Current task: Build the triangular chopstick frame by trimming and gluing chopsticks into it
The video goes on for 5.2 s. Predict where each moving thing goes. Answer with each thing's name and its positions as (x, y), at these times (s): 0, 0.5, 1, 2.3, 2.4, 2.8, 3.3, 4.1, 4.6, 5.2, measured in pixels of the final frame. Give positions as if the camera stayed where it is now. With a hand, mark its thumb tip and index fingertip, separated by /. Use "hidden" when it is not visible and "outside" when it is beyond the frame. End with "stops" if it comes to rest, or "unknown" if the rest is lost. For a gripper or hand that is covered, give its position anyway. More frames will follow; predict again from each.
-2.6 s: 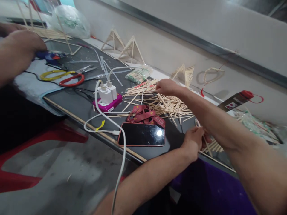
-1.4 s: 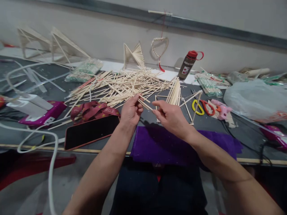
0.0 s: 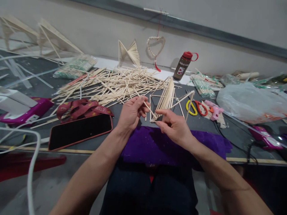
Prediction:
wooden chopstick: (149, 109) (163, 123) (192, 86) (175, 95) (176, 95) (174, 95) (174, 96) (174, 96) (173, 95) (172, 97)
left hand: (147, 98)/(148, 100) (169, 120)/(165, 127) (169, 100)/(168, 104) (166, 109)/(171, 105) (166, 109)/(172, 105) (166, 109)/(172, 104) (168, 108)/(173, 104) (172, 110)/(173, 104) (168, 107)/(172, 103) (167, 111)/(171, 106)
right hand: (158, 122)/(156, 113) (173, 110)/(170, 106) (208, 62)/(205, 67) (179, 84)/(179, 87) (179, 85)/(178, 88) (177, 87)/(175, 90) (177, 89)/(174, 91) (177, 89)/(174, 91) (176, 90)/(173, 91) (174, 89)/(173, 92)

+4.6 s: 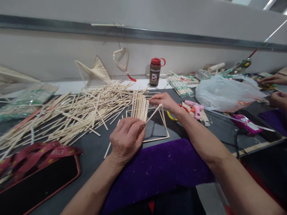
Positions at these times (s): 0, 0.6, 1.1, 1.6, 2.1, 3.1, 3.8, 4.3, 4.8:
triangular chopstick frame: (144, 113) (142, 115) (141, 120) (141, 118) (142, 119) stops
pink hot glue gun: (196, 108) (196, 108) (196, 108) (196, 108) (196, 108) hidden (214, 74) (173, 99) (171, 100)
left hand: (143, 127)/(145, 124) (144, 132)/(144, 127) (140, 116)/(139, 119) (149, 117)/(148, 117) (150, 119)/(149, 116) (151, 119)/(149, 117) stops
right hand: (151, 102)/(148, 104) (148, 103)/(148, 106) (148, 103)/(148, 106) (148, 103)/(148, 105) (159, 92)/(158, 96) unknown

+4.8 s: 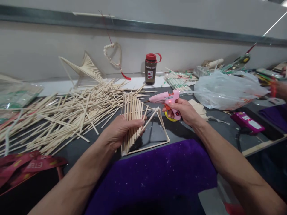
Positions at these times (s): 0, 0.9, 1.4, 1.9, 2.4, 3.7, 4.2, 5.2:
pink hot glue gun: (168, 100) (168, 100) (168, 100) (168, 101) (168, 100) (172, 97) (204, 98) (196, 105)
right hand: (168, 104)/(166, 106) (168, 104)/(169, 109) (167, 104)/(170, 111) (167, 105)/(170, 112) (168, 105)/(169, 111) (170, 102)/(169, 107) (201, 99)/(199, 101) (198, 105)/(200, 107)

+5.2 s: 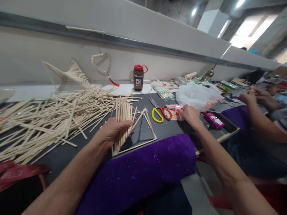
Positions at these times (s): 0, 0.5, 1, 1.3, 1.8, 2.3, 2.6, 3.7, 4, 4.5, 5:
right hand: (178, 109)/(180, 110) (139, 106)/(137, 108) (137, 108)/(134, 109) (136, 108)/(133, 109) (134, 107)/(132, 109) (135, 108)/(132, 108) (134, 108)/(132, 109) (135, 107)/(133, 108) (134, 108)/(132, 109) (132, 109)/(130, 109) (132, 110)/(131, 109)

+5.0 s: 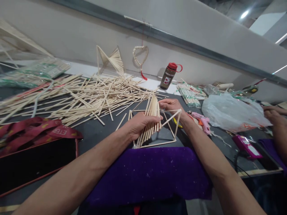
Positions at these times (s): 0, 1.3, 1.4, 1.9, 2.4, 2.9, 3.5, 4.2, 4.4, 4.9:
pink hot glue gun: (202, 121) (202, 121) (202, 121) (202, 121) (202, 121) (203, 120) (237, 109) (200, 139) (194, 151) (182, 159)
left hand: (164, 120)/(163, 120) (159, 118)/(159, 117) (160, 118)/(159, 117) (162, 117)/(162, 117) (162, 118)/(161, 115) (162, 118)/(160, 114) (162, 117)/(161, 115) (162, 118)/(160, 117) (162, 117)/(159, 118) (162, 118)/(160, 120)
right hand: (159, 105)/(157, 104) (154, 102)/(152, 102) (153, 102)/(151, 102) (159, 98)/(157, 98) (200, 93)/(201, 95) (204, 126)/(208, 129) (235, 118)/(234, 120) (197, 153)/(192, 147) (187, 163)/(185, 154) (184, 164)/(184, 151)

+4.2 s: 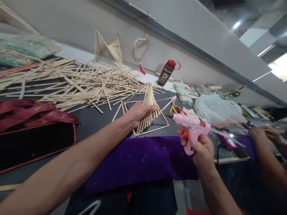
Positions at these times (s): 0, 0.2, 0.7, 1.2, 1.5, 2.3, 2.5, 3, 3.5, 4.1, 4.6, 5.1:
pink hot glue gun: (193, 128) (186, 138) (178, 143) (172, 143) (171, 142) (171, 141) (170, 143) (171, 142) (171, 144) (198, 132) (198, 125) (202, 114)
right hand: (189, 140)/(185, 135) (180, 149)/(178, 141) (178, 148)/(180, 135) (179, 153)/(176, 139) (179, 151)/(174, 138) (178, 151)/(174, 137) (178, 151)/(174, 137) (177, 152)/(175, 137) (179, 154)/(176, 139) (191, 142)/(185, 144) (196, 136)/(190, 133) (201, 114)/(199, 116)

